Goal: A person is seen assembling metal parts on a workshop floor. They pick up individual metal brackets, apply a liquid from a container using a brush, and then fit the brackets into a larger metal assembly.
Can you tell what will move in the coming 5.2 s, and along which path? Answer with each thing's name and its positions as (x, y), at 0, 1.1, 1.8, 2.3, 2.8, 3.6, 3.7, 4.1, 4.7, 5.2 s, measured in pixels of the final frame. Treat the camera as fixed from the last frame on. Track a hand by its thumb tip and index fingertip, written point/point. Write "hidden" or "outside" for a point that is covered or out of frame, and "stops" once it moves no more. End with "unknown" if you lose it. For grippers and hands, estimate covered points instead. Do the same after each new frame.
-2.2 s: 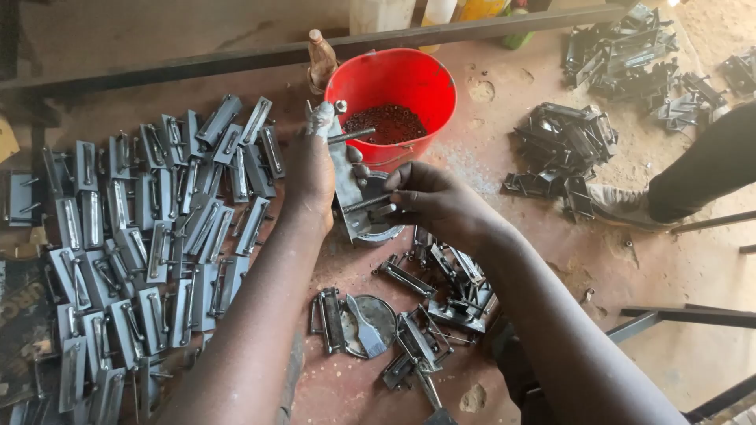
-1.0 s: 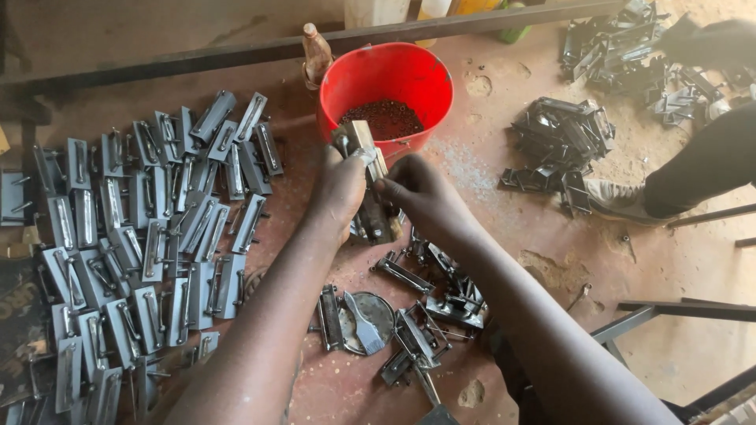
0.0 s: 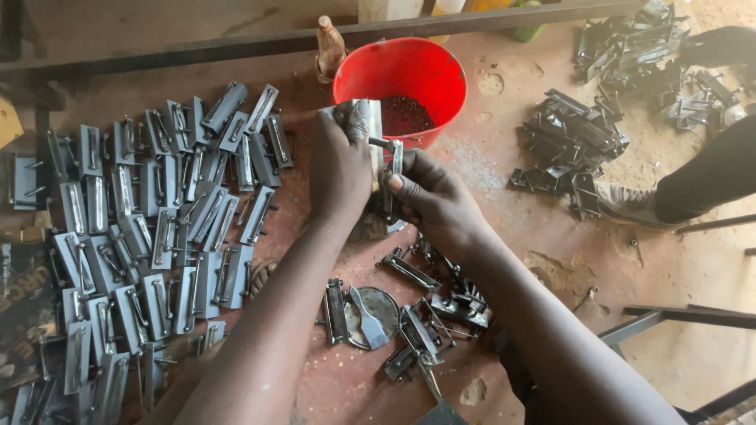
steel angle bracket with holes: (372, 153) (406, 185) (411, 149) (421, 133) (409, 157) (409, 164) (405, 168) (413, 168) stops
narrow clamp plate with long bolts: (393, 177) (420, 197) (433, 168) (428, 173) (432, 199) (432, 203) (430, 204) (442, 209) (451, 208) (450, 210)
left hand: (359, 116)/(350, 124) (397, 157)/(399, 159) (398, 159)/(406, 144) (413, 187)/(411, 165) (409, 148)/(404, 133) (402, 135)/(403, 154) (398, 133)/(397, 147) (416, 135)/(413, 156) (405, 141)/(408, 153) (412, 151)/(413, 161)
right hand: (386, 176)/(385, 174) (390, 184)/(401, 184) (422, 142)/(415, 148) (425, 155)/(415, 159) (429, 163)/(423, 169) (434, 146)/(421, 164) (427, 148)/(415, 164) (442, 150)/(442, 172) stops

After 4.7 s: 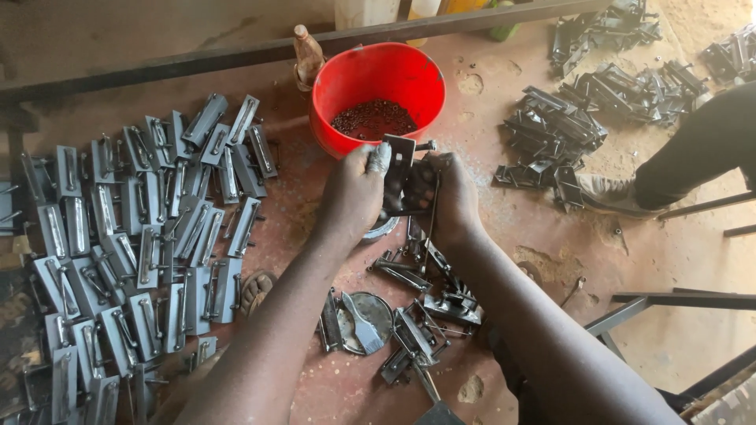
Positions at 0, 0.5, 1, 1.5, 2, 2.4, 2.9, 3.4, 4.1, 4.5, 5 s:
steel angle bracket with holes: (396, 172) (395, 174) (396, 168) (390, 176) (388, 176) (394, 168) (391, 169) (391, 172) (394, 164) (394, 166) (397, 155)
left hand: (384, 145)/(389, 157) (392, 156)/(394, 165) (403, 156)/(399, 153) (390, 145)/(391, 173) (366, 138)/(378, 165) (391, 144)/(391, 164) (388, 147)/(387, 163) (383, 138)/(386, 164) (392, 145)/(390, 151) (392, 150)/(389, 149) (391, 163)/(401, 162)

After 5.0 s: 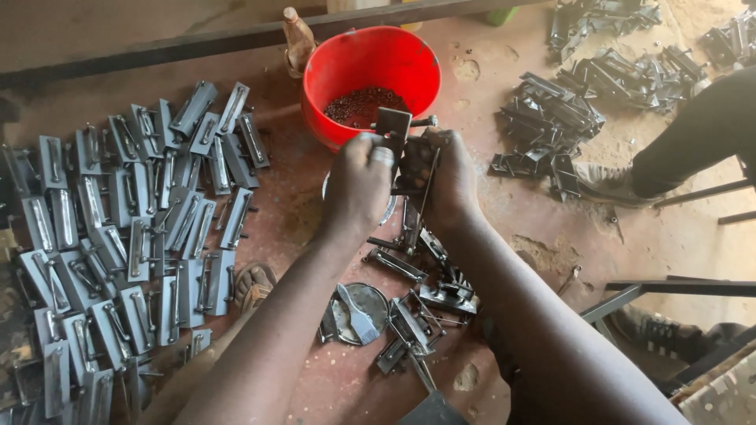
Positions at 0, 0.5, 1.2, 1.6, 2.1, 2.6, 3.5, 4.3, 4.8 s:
steel angle bracket with holes: (390, 142) (358, 153) (353, 161) (358, 165) (407, 212) (352, 182) (387, 143) (342, 91) (345, 97)
narrow clamp plate with long bolts: (429, 189) (426, 183) (411, 250) (387, 264) (380, 268) (372, 271) stops
grey paintbrush: (359, 315) (359, 315) (359, 315) (359, 315) (359, 315) (359, 315) (359, 315) (341, 297) (363, 294)
left hand: (384, 150)/(395, 149) (352, 140)/(353, 140) (328, 125)/(340, 142) (334, 128)/(350, 140) (416, 164)/(424, 164) (341, 140)/(349, 144) (365, 171)/(369, 175) (326, 123)/(341, 129) (335, 127)/(339, 144)
right hand: (426, 133)/(428, 156) (424, 119)/(432, 144) (378, 229)/(395, 239) (376, 256)/(384, 254) (384, 177)/(376, 197) (400, 174)/(405, 186) (405, 118)/(400, 120) (349, 306)/(353, 299) (352, 319)/(360, 310)

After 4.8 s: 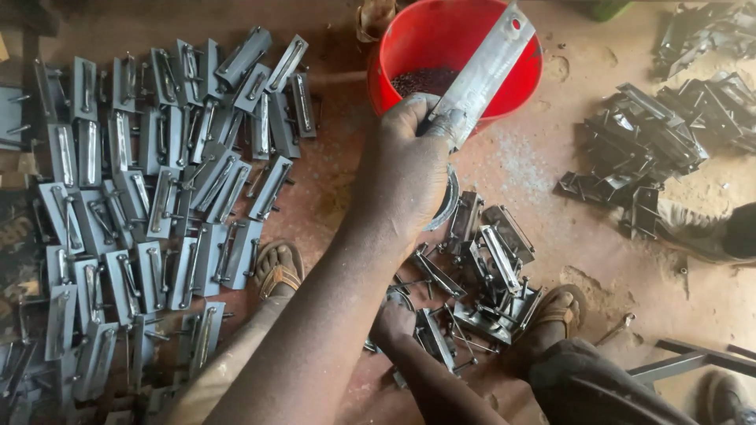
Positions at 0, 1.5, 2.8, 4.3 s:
steel angle bracket with holes: (482, 78) (430, 135) (390, 95) (476, 136)
grey paintbrush: (395, 297) (543, 178) (409, 189) (638, 142)
left hand: (453, 115)/(455, 139) (392, 93)/(393, 117) (351, 89)/(356, 68) (434, 134)/(446, 123)
right hand: (376, 320)/(385, 311) (527, 134)/(499, 127) (409, 189)/(403, 178) (620, 132)/(605, 146)

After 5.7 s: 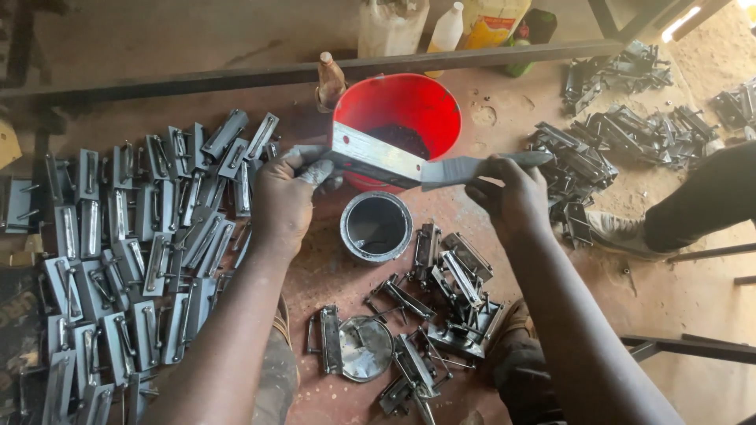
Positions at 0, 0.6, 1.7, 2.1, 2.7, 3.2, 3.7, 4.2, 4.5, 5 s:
steel angle bracket with holes: (376, 158) (384, 169) (387, 191) (355, 168) (358, 175) (361, 175) (411, 208) (399, 201) (414, 208) (364, 178)
grey paintbrush: (478, 169) (479, 166) (435, 159) (467, 171) (457, 172) (474, 168) (434, 171) (431, 180) (467, 154) (492, 163)
left hand: (335, 159)/(337, 152) (350, 179)/(358, 167) (344, 179)/(345, 178) (307, 170)/(307, 162) (315, 176)/(316, 171) (314, 171)/(314, 166) (366, 195)/(370, 193) (356, 189)/(361, 191) (365, 191)/(371, 192) (318, 167)/(322, 168)
right hand: (495, 157)/(499, 156) (482, 154)/(488, 152) (450, 152)/(456, 150) (464, 164)/(470, 164) (464, 162)/(470, 160) (469, 158)/(474, 164) (446, 159)/(450, 155) (442, 163)/(438, 167) (483, 138)/(484, 137) (498, 153)/(503, 151)

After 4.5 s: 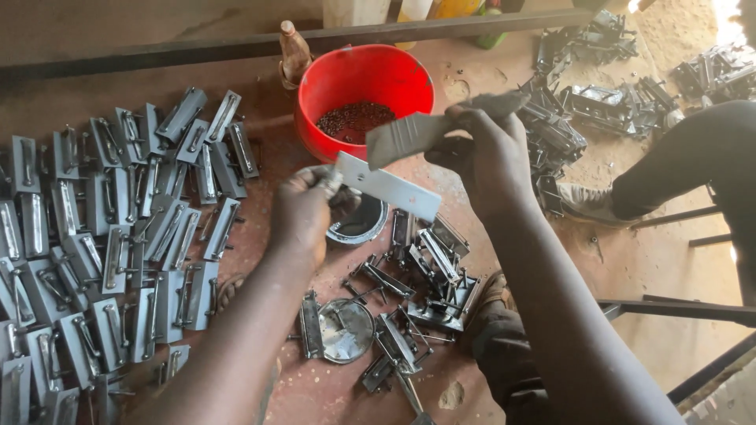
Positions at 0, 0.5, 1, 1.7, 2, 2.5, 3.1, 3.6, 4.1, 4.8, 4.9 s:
steel angle bracket with holes: (387, 187) (333, 157) (336, 161) (310, 186) (299, 166) (333, 171) (333, 161) (336, 163) (342, 169) (372, 188) (375, 190)
grey paintbrush: (439, 128) (465, 136) (437, 162) (455, 146) (443, 143) (383, 148) (431, 142) (418, 145) (445, 143) (410, 167) (416, 154)
left hand: (335, 171)/(341, 171) (282, 147)/(287, 147) (283, 150)/(287, 146) (309, 187)/(319, 192) (256, 173)/(271, 163) (291, 156)/(301, 156) (277, 146)/(286, 149) (286, 147)/(294, 151) (301, 154)/(305, 157) (339, 172)/(346, 169) (342, 175)/(347, 173)
right hand: (456, 109)/(457, 108) (471, 125)/(477, 123) (440, 149)/(445, 150) (454, 133)/(458, 135) (446, 131)/(449, 130) (384, 136)/(390, 139) (430, 133)/(435, 140) (422, 135)/(423, 129) (443, 129)/(447, 130) (416, 144)/(419, 160) (418, 126)/(422, 144)

